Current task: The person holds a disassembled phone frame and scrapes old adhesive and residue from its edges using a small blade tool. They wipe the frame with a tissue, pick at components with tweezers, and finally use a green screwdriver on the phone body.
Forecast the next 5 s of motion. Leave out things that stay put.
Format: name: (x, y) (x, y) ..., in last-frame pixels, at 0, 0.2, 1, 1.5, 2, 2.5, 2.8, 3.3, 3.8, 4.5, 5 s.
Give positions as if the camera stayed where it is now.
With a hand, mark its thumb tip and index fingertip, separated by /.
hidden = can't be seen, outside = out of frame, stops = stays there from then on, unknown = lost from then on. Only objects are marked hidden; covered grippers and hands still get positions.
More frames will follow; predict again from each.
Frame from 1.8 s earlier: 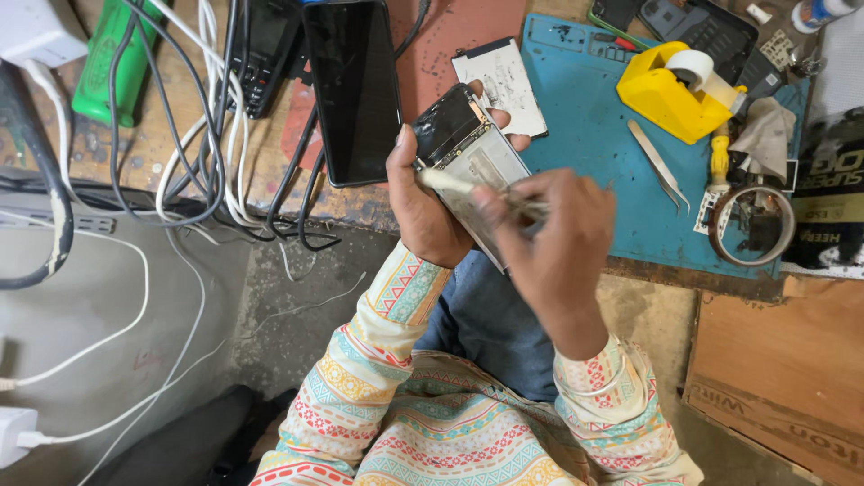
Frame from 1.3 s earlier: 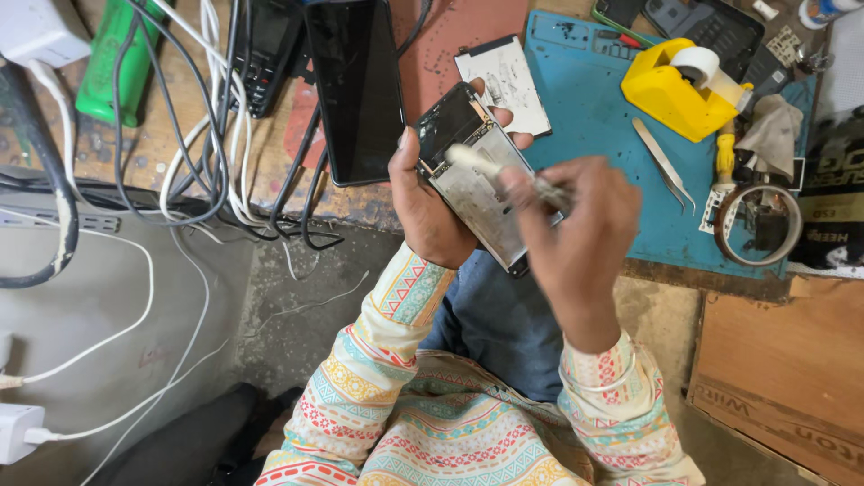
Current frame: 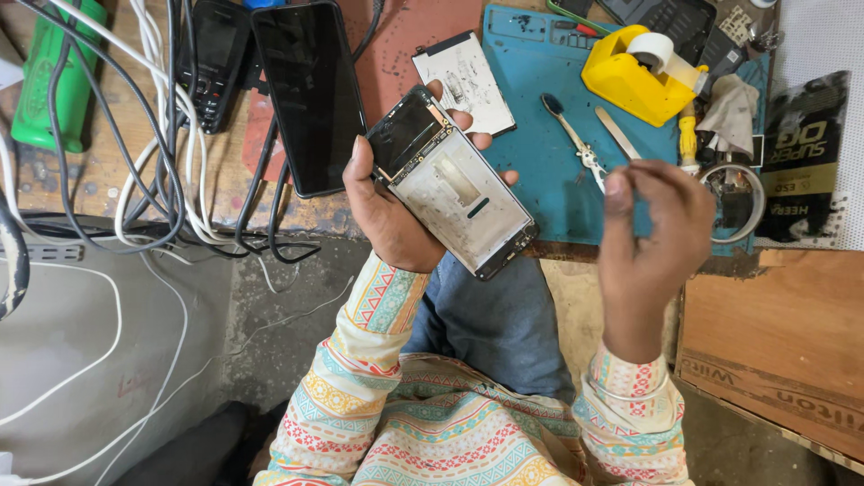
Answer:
disassembled phone frame: (450, 182) (454, 185) (450, 185) (437, 192) (431, 185) (431, 191) (426, 190) (433, 188) (425, 188) stops
green-handled rotary tool with thin metal shaft: (59, 70) (59, 70) (59, 70) (59, 70) (57, 54) (56, 197) (309, 394) (553, 325) (508, 312) (506, 300) (501, 302)
left hand: (350, 142)/(431, 93) (355, 141)/(437, 92) (353, 137)/(439, 91) (345, 139)/(425, 102) (341, 132)/(421, 97) (339, 136)/(421, 103) (334, 130)/(424, 99) (348, 127)/(441, 103) (347, 133)/(438, 106) (356, 130)/(444, 105) (353, 128)/(443, 103)
right hand: (605, 188)/(611, 186) (657, 176)/(666, 183) (417, 272)/(433, 258) outside outside (31, 258)/(62, 139) (349, 444)/(299, 343) (561, 326)/(538, 275) (492, 316)/(501, 280) (484, 294)/(498, 276) (478, 295)/(493, 275)

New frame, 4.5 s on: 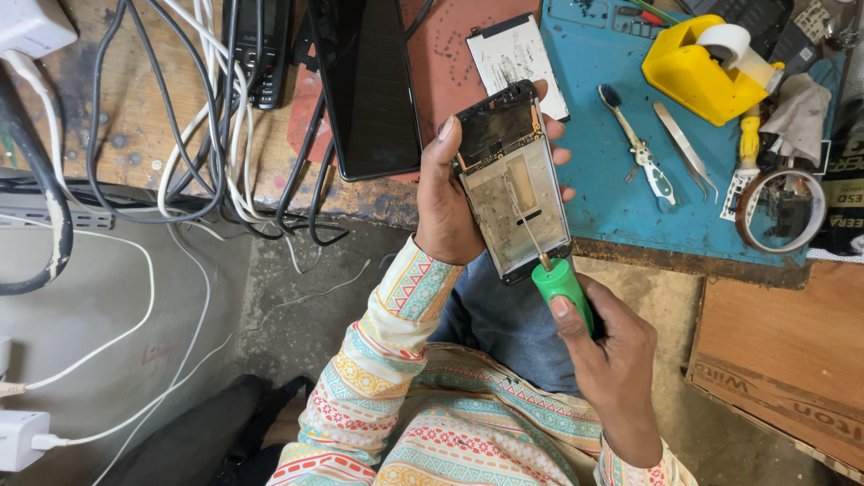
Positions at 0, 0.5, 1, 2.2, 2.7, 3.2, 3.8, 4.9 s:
disassembled phone frame: (510, 182) (510, 180) (513, 179) (511, 181) (508, 175) (507, 173) (500, 169) (497, 165)
green-handled rotary tool with thin metal shaft: (567, 305) (562, 306) (556, 306) (556, 308) (551, 306) (546, 311) (545, 306) (542, 304)
left hand: (447, 121)/(534, 97) (443, 119)/(534, 95) (446, 118)/(536, 94) (439, 121)/(529, 95) (433, 123)/(522, 90) (417, 132)/(506, 90) (405, 139)/(490, 90) (400, 134)/(486, 81)
right hand: (556, 299)/(564, 280) (550, 301)/(561, 280) (539, 305)/(551, 279) (539, 308)/(554, 279) (534, 308)/(550, 279) (529, 312)/(543, 284) (535, 312)/(547, 280) (530, 309)/(547, 276)

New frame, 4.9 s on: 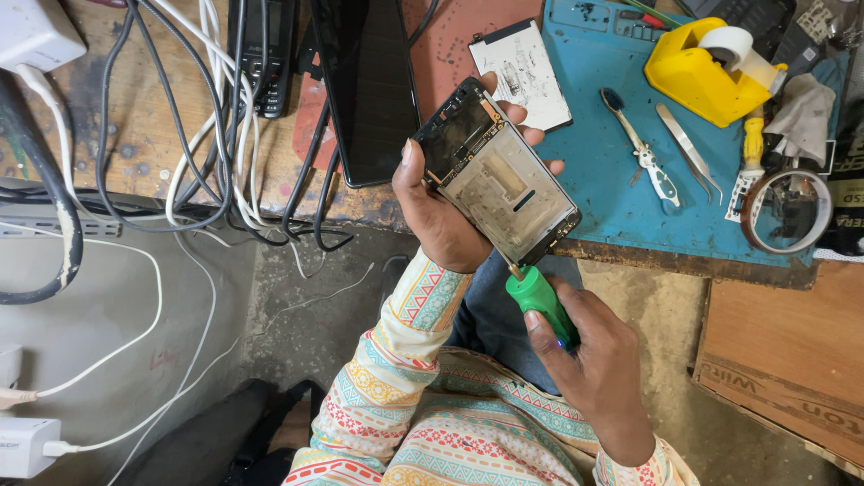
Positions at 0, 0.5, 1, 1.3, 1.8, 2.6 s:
disassembled phone frame: (497, 173) (501, 174) (509, 173) (508, 172) (515, 164) (486, 150)
green-handled rotary tool with thin metal shaft: (544, 309) (548, 310) (554, 307) (556, 302) (645, 220) (663, 153)
left hand: (400, 144)/(484, 91) (408, 143)/(493, 92) (418, 141)/(503, 97) (419, 142)/(506, 90) (415, 128)/(498, 77) (367, 134)/(437, 59)
right hand: (531, 315)/(548, 282) (536, 316)/(551, 281) (541, 313)/(555, 278) (545, 308)/(558, 277) (628, 231)/(654, 193) (637, 175)/(700, 130)

